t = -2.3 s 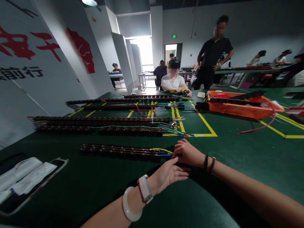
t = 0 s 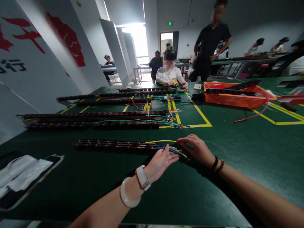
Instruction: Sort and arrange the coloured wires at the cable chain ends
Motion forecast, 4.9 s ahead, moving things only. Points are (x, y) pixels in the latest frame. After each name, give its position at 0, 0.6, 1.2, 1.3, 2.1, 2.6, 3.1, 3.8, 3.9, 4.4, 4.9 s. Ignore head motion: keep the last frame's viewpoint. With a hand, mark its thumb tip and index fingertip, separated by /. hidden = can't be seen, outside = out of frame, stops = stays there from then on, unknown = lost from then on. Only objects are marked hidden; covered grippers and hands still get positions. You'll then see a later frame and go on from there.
left hand: (170, 144)/(175, 149) (169, 145)/(175, 149) (170, 145)/(177, 148) (170, 145)/(177, 148) (169, 146)/(176, 150) (170, 147)/(178, 152) (169, 147)/(178, 152) (174, 148)/(182, 161) (180, 152)/(185, 172) (182, 155)/(184, 173) (181, 155)/(184, 173)
right hand: (182, 144)/(178, 142) (177, 141)/(175, 140) (182, 156)/(188, 156) (182, 153)/(188, 156) (180, 147)/(187, 149) (178, 145)/(185, 145) (180, 150)/(185, 151) (181, 153)/(185, 155) (180, 155)/(184, 156) (179, 153)/(183, 155) (173, 153)/(172, 141)

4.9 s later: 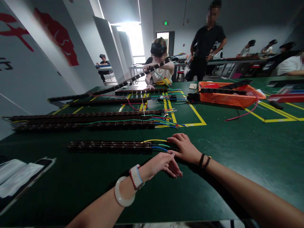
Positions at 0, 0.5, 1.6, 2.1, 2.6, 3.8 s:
left hand: (176, 154)/(179, 171) (175, 154)/(179, 170) (165, 144)/(170, 148) (164, 144)/(170, 147) stops
right hand: (169, 152)/(167, 140) (167, 151)/(171, 150) (171, 157)/(167, 149) (174, 153)/(173, 151) (173, 144)/(172, 144) (175, 157)/(181, 156)

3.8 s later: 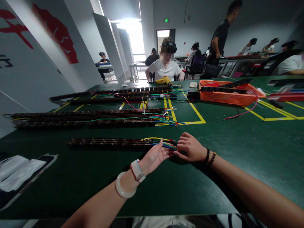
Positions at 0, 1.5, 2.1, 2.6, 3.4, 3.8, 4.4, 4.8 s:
bunch of coloured wires of the short black cable chain: (166, 143) (165, 143) (162, 142) (162, 142) (161, 142) (158, 142) (156, 141) (164, 143)
left hand: (163, 140)/(172, 145) (164, 143)/(171, 149) (170, 144)/(176, 159) (174, 148)/(178, 163) (175, 149)/(178, 161) (167, 141)/(174, 151) (164, 141)/(168, 143) (165, 141)/(170, 143)
right hand: (175, 153)/(180, 153) (173, 158)/(182, 156) (174, 148)/(181, 150) (173, 148)/(179, 151) (165, 147)/(166, 146) (166, 144)/(167, 145) (168, 149)/(162, 143) (172, 154)/(172, 146)

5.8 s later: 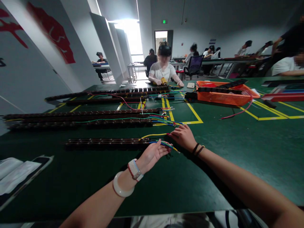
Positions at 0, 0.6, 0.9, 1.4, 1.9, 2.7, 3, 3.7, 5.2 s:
left hand: (162, 140)/(167, 143) (163, 141)/(167, 143) (162, 141)/(167, 142) (162, 141)/(167, 142) (162, 140)/(168, 142) (161, 141)/(167, 145) (161, 140)/(166, 144) (162, 141)/(167, 144) (171, 147)/(172, 158)
right hand: (169, 135)/(172, 137) (171, 142)/(172, 139) (172, 154)/(177, 149) (173, 145)/(178, 146) (173, 143)/(178, 144) (169, 141)/(173, 142) (169, 138)/(171, 139) (170, 156)/(175, 150) (172, 145)/(176, 147)

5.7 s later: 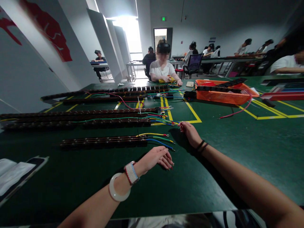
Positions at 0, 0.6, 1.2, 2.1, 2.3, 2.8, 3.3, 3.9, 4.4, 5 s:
left hand: (169, 148)/(170, 158) (171, 149)/(171, 158) (161, 141)/(164, 142) (159, 140)/(163, 142) stops
right hand: (182, 122)/(178, 127) (160, 143)/(164, 140) (161, 141)/(162, 141) (164, 151)/(164, 143) (167, 153)/(164, 144) (167, 147)/(167, 145) (166, 135)/(168, 135) (165, 136)/(166, 135) (169, 155)/(171, 149) (170, 139)/(174, 141)

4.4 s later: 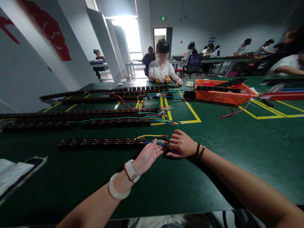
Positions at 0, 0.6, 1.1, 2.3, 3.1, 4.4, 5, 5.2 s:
bunch of coloured wires of the short black cable chain: (159, 141) (159, 140) (159, 140) (158, 138) (156, 138) (154, 139) (149, 139) (149, 140)
left hand: (158, 139)/(165, 141) (158, 139)/(165, 140) (157, 139)/(165, 143) (159, 140)/(165, 142) (163, 143)/(166, 148) (163, 144)/(167, 149) (157, 140)/(160, 140) (158, 140)/(158, 141)
right hand: (169, 155)/(171, 148) (170, 139)/(173, 141) (166, 140)/(169, 141) (168, 146)/(170, 147) (167, 148)/(168, 146) (155, 142)/(159, 141) (156, 142)/(158, 142) (158, 146)/(156, 143)

